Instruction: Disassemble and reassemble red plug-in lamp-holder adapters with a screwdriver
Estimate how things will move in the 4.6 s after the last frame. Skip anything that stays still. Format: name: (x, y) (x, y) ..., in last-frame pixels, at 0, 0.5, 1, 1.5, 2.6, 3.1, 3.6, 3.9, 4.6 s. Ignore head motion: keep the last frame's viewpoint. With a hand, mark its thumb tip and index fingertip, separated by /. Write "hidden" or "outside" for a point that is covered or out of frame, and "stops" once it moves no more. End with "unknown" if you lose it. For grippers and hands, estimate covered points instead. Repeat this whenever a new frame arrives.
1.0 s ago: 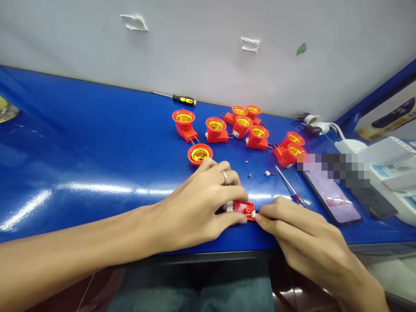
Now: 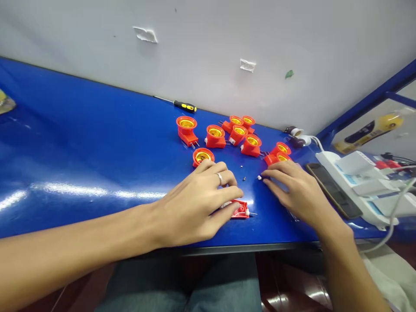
metal plug pin with white base: (261, 178) (262, 184) (259, 187) (264, 180) (275, 192) (265, 190) (273, 187) (275, 185) (252, 201)
left hand: (239, 202)/(242, 203) (229, 190)/(237, 195) (213, 156)/(222, 160) (216, 169)/(217, 174) (212, 153)/(218, 153) (208, 185)/(215, 166) (232, 213)/(229, 200) (236, 209)/(233, 198) (236, 207)/(238, 204)
right hand: (268, 179)/(263, 175) (269, 187)/(266, 187) (265, 188)/(260, 187) (271, 186)/(266, 181) (279, 191)/(273, 188) (275, 192)/(266, 192) (276, 189)/(272, 189) (278, 190)/(273, 188) (259, 205)/(250, 205)

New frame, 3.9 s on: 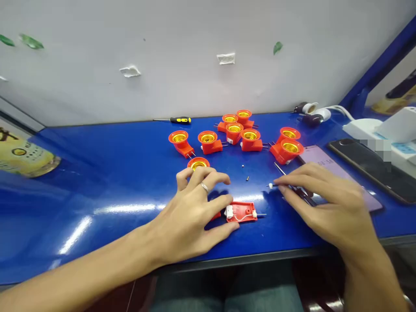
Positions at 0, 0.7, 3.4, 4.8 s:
red adapter cover plate: (215, 215) (215, 215) (215, 215) (225, 211)
metal plug pin with white base: (272, 185) (254, 208) (246, 202) (246, 202)
metal plug pin with white base: (259, 215) (255, 216) (253, 206) (253, 206)
left hand: (235, 217)/(232, 204) (234, 215)/(239, 211) (196, 173)/(204, 158) (219, 210)/(218, 215)
right hand: (284, 187)/(276, 186) (264, 208)/(252, 209) unknown

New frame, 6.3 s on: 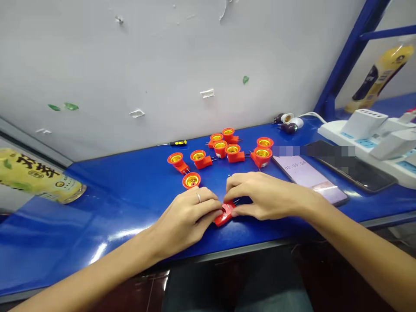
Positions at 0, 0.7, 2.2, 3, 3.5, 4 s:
red adapter cover plate: (224, 213) (221, 212) (210, 213) (218, 210) stops
left hand: (218, 210)/(224, 213) (214, 222)/(216, 213) (215, 224)/(213, 199) (212, 217)/(215, 213) (190, 196)/(189, 182) (191, 191)/(197, 174)
right hand: (230, 214)/(228, 209) (254, 161)/(249, 159) (213, 210)/(215, 220) (263, 183)/(255, 182) (270, 181)/(264, 181) (275, 185)/(268, 187)

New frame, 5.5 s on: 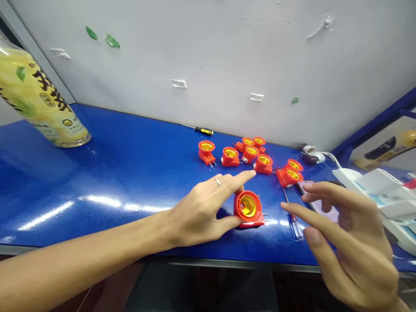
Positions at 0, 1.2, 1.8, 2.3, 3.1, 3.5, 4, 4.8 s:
red lamp socket cup with brass thread: (248, 206) (248, 213) (248, 212) (248, 212) (249, 215) (249, 215) (248, 213) (252, 216)
clear-handled screwdriver with red collar: (291, 214) (292, 215) (287, 211) (287, 213) (305, 230) (297, 233) (295, 231) (311, 255)
left hand: (240, 211)/(257, 175) (244, 217)/(259, 199) (243, 215)/(258, 198) (242, 216)/(258, 198) (246, 216)/(263, 202) (245, 217)/(261, 201) (244, 215)/(262, 201) (249, 221)/(268, 205)
right hand: (300, 222)/(282, 203) (353, 200)/(323, 235) (329, 191)/(307, 226) (328, 196)/(314, 234) (369, 225)/(345, 263) (297, 240)/(326, 259) (325, 209)/(314, 252) (326, 239)/(315, 272)

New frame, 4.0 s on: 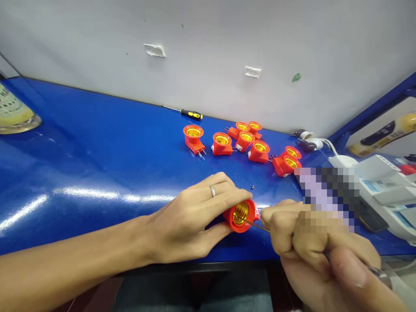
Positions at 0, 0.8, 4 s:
red lamp socket cup with brass thread: (241, 214) (247, 219) (246, 195)
clear-handled screwdriver with red collar: (306, 245) (337, 286) (310, 206)
left hand: (237, 216)/(260, 200) (243, 224)/(267, 206) (251, 207)/(247, 182)

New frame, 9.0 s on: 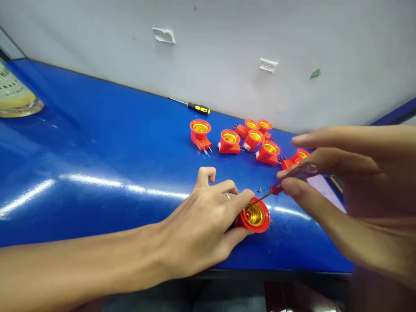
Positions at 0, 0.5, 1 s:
left hand: (248, 217)/(253, 208) (248, 221)/(254, 207) (251, 227)/(250, 212)

